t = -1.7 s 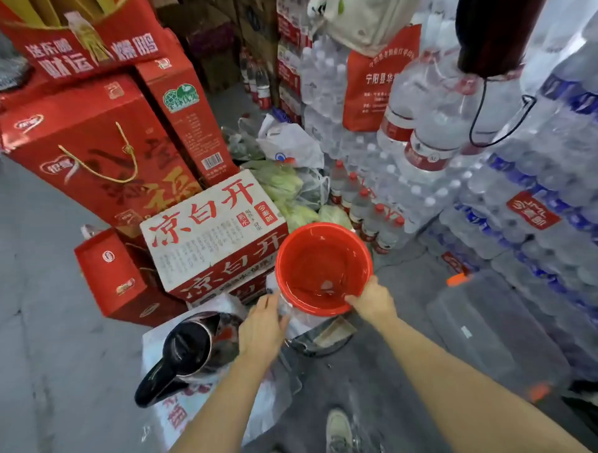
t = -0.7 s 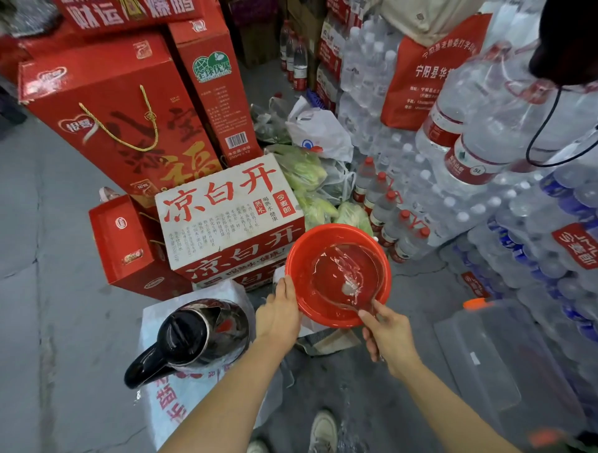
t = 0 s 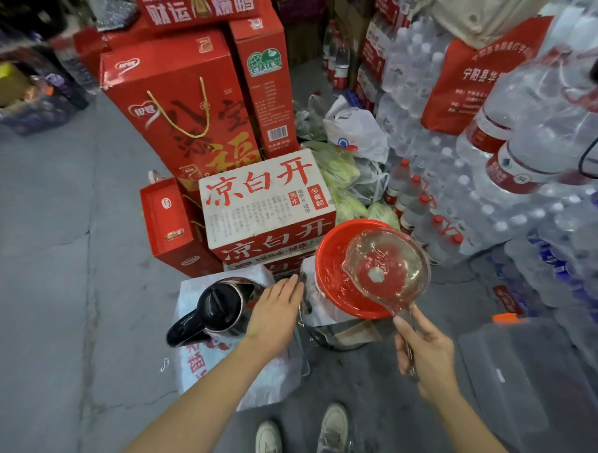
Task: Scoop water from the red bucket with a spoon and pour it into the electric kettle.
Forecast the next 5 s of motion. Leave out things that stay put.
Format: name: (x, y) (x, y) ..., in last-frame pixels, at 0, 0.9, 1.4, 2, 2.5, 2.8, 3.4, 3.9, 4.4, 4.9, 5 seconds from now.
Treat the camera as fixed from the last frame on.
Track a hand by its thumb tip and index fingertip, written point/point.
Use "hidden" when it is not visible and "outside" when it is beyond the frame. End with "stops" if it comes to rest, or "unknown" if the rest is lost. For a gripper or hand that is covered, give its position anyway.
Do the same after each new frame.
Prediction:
clear plastic water ladle: (386, 271) (289, 304) (242, 303) (249, 301) (251, 298) (244, 298) (219, 295) (268, 275) (361, 267) (360, 271) (365, 273)
steel electric kettle with black lid and handle: (227, 309) (222, 317) (207, 323) (204, 324) (201, 324) (200, 324) (200, 326) (209, 323) (226, 315) stops
left hand: (286, 323)/(297, 287) (203, 345)/(188, 316) (192, 348)/(174, 294) (186, 343)/(166, 295) (182, 347)/(159, 298) (179, 348)/(157, 300) (176, 348)/(150, 301) (176, 347)/(149, 303) (178, 340)/(146, 310) (181, 334)/(148, 306) (183, 333)/(150, 304)
right hand: (393, 317)/(408, 296) (293, 371)/(328, 327) (256, 364)/(281, 326) (260, 357)/(286, 324) (260, 353)/(282, 322) (257, 350)/(279, 319) (248, 358)/(250, 325) (282, 338)/(298, 303) (381, 298)/(380, 260) (373, 305)/(395, 282) (375, 311)/(400, 288)

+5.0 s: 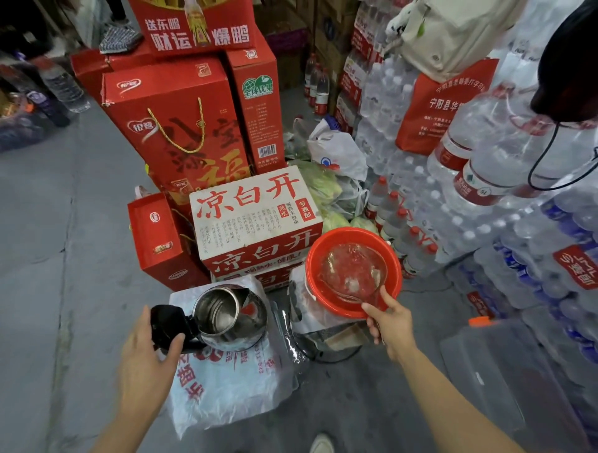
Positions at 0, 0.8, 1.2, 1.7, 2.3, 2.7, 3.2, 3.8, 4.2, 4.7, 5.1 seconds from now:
clear plastic water ladle: (354, 275) (289, 288) (252, 296) (239, 298) (243, 289) (236, 290) (221, 291) (276, 268) (364, 273) (346, 274) (353, 274)
steel electric kettle with black lid and handle: (227, 318) (209, 325) (199, 327) (195, 327) (194, 327) (194, 328) (196, 330) (203, 329) (222, 322) (227, 317) (226, 318)
right hand: (365, 309)/(386, 289) (300, 348)/(327, 309) (260, 356)/(289, 315) (253, 348)/(266, 317) (261, 342)/(271, 309) (252, 345)/(270, 304) (248, 346)/(242, 309) (289, 328)/(302, 288) (377, 303)/(377, 264) (362, 290)/(367, 268) (365, 306)/(386, 283)

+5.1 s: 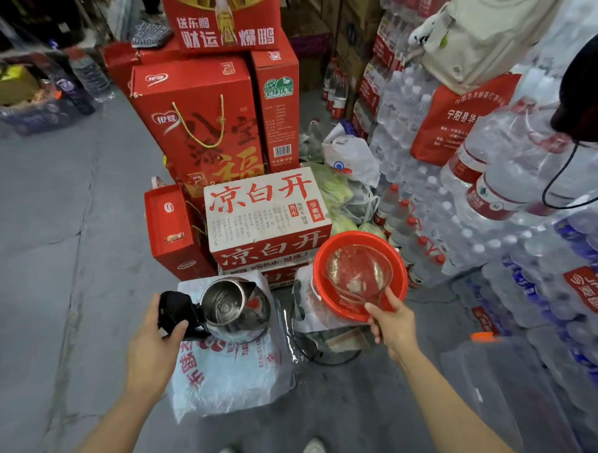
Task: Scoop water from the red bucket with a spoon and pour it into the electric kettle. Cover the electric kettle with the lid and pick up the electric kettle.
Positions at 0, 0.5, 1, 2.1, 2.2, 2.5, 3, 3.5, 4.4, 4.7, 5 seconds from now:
clear plastic water ladle: (358, 276) (337, 271) (284, 279) (273, 271) (272, 270) (269, 268) (265, 266) (308, 279) (353, 285) (360, 288) (360, 288)
steel electric kettle with black lid and handle: (232, 308) (224, 314) (210, 317) (199, 319) (198, 319) (198, 320) (199, 319) (202, 319) (228, 308) stops
left hand: (185, 322)/(163, 292) (190, 316)/(171, 286) (186, 317)/(167, 287) (181, 322)/(164, 287) (181, 323)/(163, 288) (178, 325)/(161, 289) (181, 325)/(162, 287) (179, 329)/(159, 292) (229, 301)/(207, 268) (237, 306)/(222, 270) (229, 317)/(227, 276)
right hand: (367, 309)/(391, 289) (343, 324)/(367, 289) (278, 339)/(301, 300) (262, 329)/(278, 293) (261, 330)/(276, 294) (259, 337)/(264, 298) (260, 335)/(259, 298) (283, 337)/(317, 313) (344, 311)/(361, 296) (249, 312)/(269, 298) (232, 298)/(261, 285)

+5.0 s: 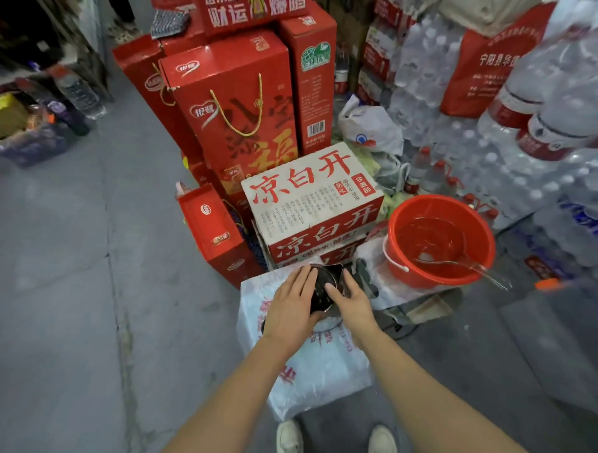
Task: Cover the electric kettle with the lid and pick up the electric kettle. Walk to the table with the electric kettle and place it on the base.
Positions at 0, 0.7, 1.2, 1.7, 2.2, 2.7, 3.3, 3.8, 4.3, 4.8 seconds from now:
steel electric kettle with black lid and handle: (320, 294) (309, 300) (317, 306) (379, 307) hidden hidden hidden hidden hidden hidden
left hand: (324, 305)/(312, 263) (279, 328)/(268, 308) (293, 325)/(284, 309) (344, 326)/(322, 277) unknown
right hand: (324, 284)/(343, 268) (332, 302)/(342, 275) (349, 298)/(349, 272) (438, 309)/(436, 265) unknown

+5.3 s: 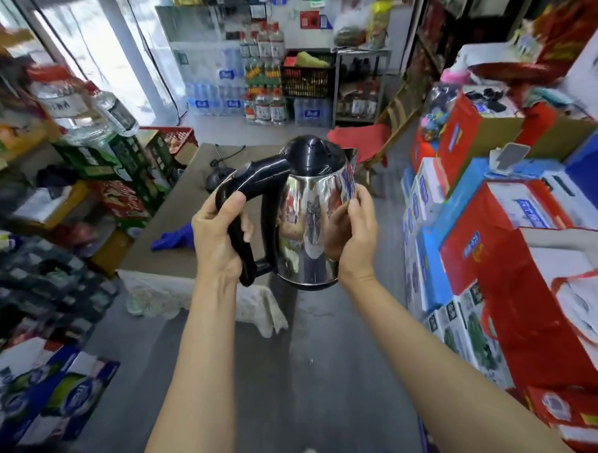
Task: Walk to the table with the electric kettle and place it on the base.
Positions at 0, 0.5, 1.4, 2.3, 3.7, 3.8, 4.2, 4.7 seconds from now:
steel electric kettle with black lid and handle: (306, 213) (292, 127) (221, 107) (214, 143) (213, 146) (212, 148) stops
left hand: (245, 193)/(246, 189) (256, 110)/(255, 116) (186, 100)/(194, 115) (184, 149)/(193, 157) (185, 143)/(188, 159) (184, 146)/(188, 162) (181, 148)/(184, 160) (194, 156)/(188, 162)
right hand: (349, 201)/(345, 188) (317, 122)/(313, 114) (232, 101)/(229, 99) (223, 130)/(219, 132) (215, 131)/(208, 134) (214, 133)/(207, 135) (211, 133)/(203, 134) (217, 140)/(213, 136)

